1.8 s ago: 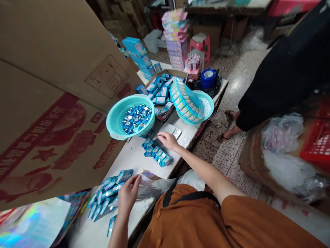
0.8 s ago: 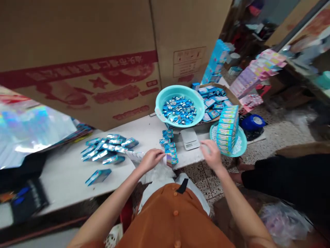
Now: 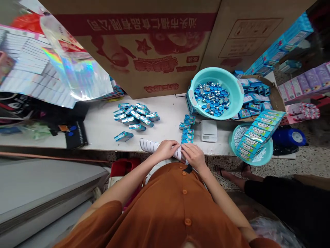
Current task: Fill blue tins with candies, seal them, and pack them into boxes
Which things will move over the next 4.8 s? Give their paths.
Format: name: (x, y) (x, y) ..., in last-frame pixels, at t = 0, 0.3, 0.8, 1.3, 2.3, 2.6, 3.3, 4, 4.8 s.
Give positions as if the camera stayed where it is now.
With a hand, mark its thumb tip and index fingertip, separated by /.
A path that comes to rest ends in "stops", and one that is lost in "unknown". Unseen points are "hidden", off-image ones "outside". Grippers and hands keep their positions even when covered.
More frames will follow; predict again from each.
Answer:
holographic sticker sheet with white labels: (161, 148) (154, 144) hidden hidden (148, 135) stops
small blue candy tin: (186, 146) (186, 146) (186, 146) (186, 146) (186, 146) (186, 146) (186, 146) (186, 147) (169, 133)
small sticker strip: hidden hidden hidden (179, 151) (185, 148) (185, 146) (184, 146) (185, 146) hidden
left hand: (179, 145)/(180, 148) (171, 143)/(171, 147) unknown
right hand: (183, 152)/(180, 146) (174, 150)/(172, 146) (172, 150)/(171, 152) (184, 156)/(183, 156) (190, 149)/(190, 151) (190, 147)/(189, 148) (189, 147)/(189, 147) (190, 147)/(195, 148) (173, 134)/(169, 135)

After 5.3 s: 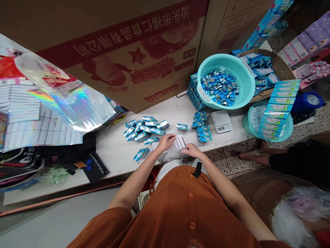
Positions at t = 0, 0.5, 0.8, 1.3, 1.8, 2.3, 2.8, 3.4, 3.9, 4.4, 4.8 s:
holographic sticker sheet with white labels: (171, 147) (171, 136) (178, 149) (184, 156) (198, 158) (181, 160) (173, 165) (172, 149) (172, 141) (166, 140) (166, 140)
small sticker strip: hidden hidden hidden hidden hidden hidden hidden hidden (191, 145) (200, 142) (204, 140)
left hand: (175, 137)/(177, 137) (184, 156)/(184, 139) (187, 157)/(188, 153) (191, 166)/(192, 161) (176, 162)/(174, 158) (177, 165)/(177, 173) (168, 170)/(169, 185) (155, 145)/(156, 154) (166, 136)/(166, 133) (197, 143)/(195, 144) (201, 140)/(199, 141)
right hand: (181, 152)/(180, 150) (187, 146)/(184, 143) (191, 159)/(188, 152) (204, 164)/(206, 161) (227, 156)/(227, 153) (191, 165)/(186, 155) (177, 173)/(167, 169) (180, 163)/(179, 163) (199, 144)/(199, 141) (206, 141)/(206, 141) (209, 140)/(209, 140)

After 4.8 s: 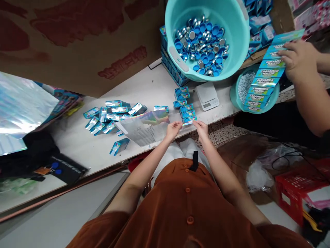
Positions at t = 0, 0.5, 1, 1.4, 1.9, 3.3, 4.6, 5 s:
holographic sticker sheet with white labels: (144, 127) (144, 127) (144, 127) (144, 127) (144, 127) hidden (157, 142) (157, 141)
right hand: (193, 122)/(193, 121) (193, 119)/(192, 119) (193, 118)/(192, 119) (192, 118)/(192, 118) (192, 118)/(192, 119) (193, 125)/(195, 120) (157, 151)/(151, 145) (157, 152)/(151, 147)

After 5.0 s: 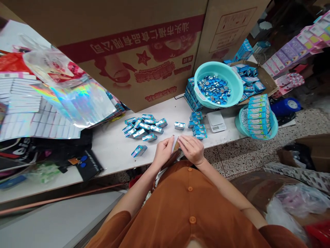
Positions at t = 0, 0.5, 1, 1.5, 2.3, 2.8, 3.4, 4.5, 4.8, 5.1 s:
holographic sticker sheet with white labels: (174, 147) (175, 138) (159, 138) (159, 138) (159, 138) (159, 138) (159, 138) (168, 140) (172, 138) (171, 142)
left hand: (174, 138)/(175, 147) (165, 128)/(166, 133) (186, 128)/(186, 127) (198, 129)/(195, 131) (197, 128)/(195, 129) (196, 128)/(195, 130) (196, 129)/(194, 131) (170, 126)/(167, 127) (177, 130)/(173, 137) (174, 133)/(172, 141)
right hand: (181, 143)/(178, 138) (182, 142)/(179, 142) (202, 133)/(201, 134) (203, 131)/(202, 133) (202, 129)/(202, 131) (202, 130)/(202, 131) (202, 130)/(203, 131) (195, 130)/(196, 127) (180, 134)/(178, 128) (177, 138)/(174, 133)

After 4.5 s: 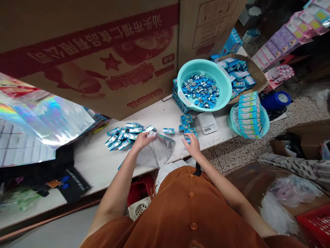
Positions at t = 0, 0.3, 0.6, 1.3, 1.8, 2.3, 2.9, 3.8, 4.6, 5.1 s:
holographic sticker sheet with white labels: (157, 149) (159, 149) (159, 154) (164, 154) (154, 149) (147, 152) (147, 152) (147, 152) (151, 155) (154, 159)
small sticker strip: hidden hidden hidden hidden (179, 138) (188, 132) (188, 130) (187, 130) hidden hidden
left hand: (156, 136)/(153, 137) (161, 145)/(158, 152) (158, 148)/(157, 155) (159, 143)/(158, 150) (148, 131)/(145, 125) (185, 132)/(184, 133) (184, 129)/(183, 130) (184, 130)/(183, 131) (145, 143)/(137, 139) (149, 152)/(145, 150)
right hand: (183, 139)/(184, 134) (165, 147)/(162, 140) (162, 152)/(159, 146) (165, 150)/(162, 149) (186, 138)/(185, 139) (191, 131)/(191, 133) (192, 129)/(192, 130) (191, 129)/(193, 129) (187, 134)/(188, 131) (168, 151)/(167, 145)

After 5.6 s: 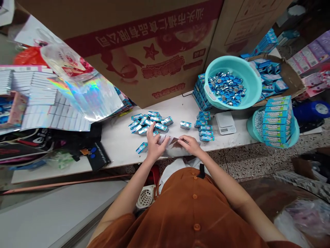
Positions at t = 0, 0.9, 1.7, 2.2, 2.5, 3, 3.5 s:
holographic sticker sheet with white labels: (170, 145) (179, 143) (168, 137) stops
left hand: (169, 138)/(165, 139) (177, 133)/(174, 136) (191, 124)/(190, 124) (197, 121)/(196, 122) (195, 121)/(195, 122) (195, 121)/(195, 122) (195, 122)/(193, 116)
right hand: (179, 141)/(177, 142) (185, 139)/(182, 137) (208, 127)/(207, 128) (207, 121)/(206, 123) (204, 122)/(204, 122) (204, 122)/(203, 123) (204, 123)/(208, 121)

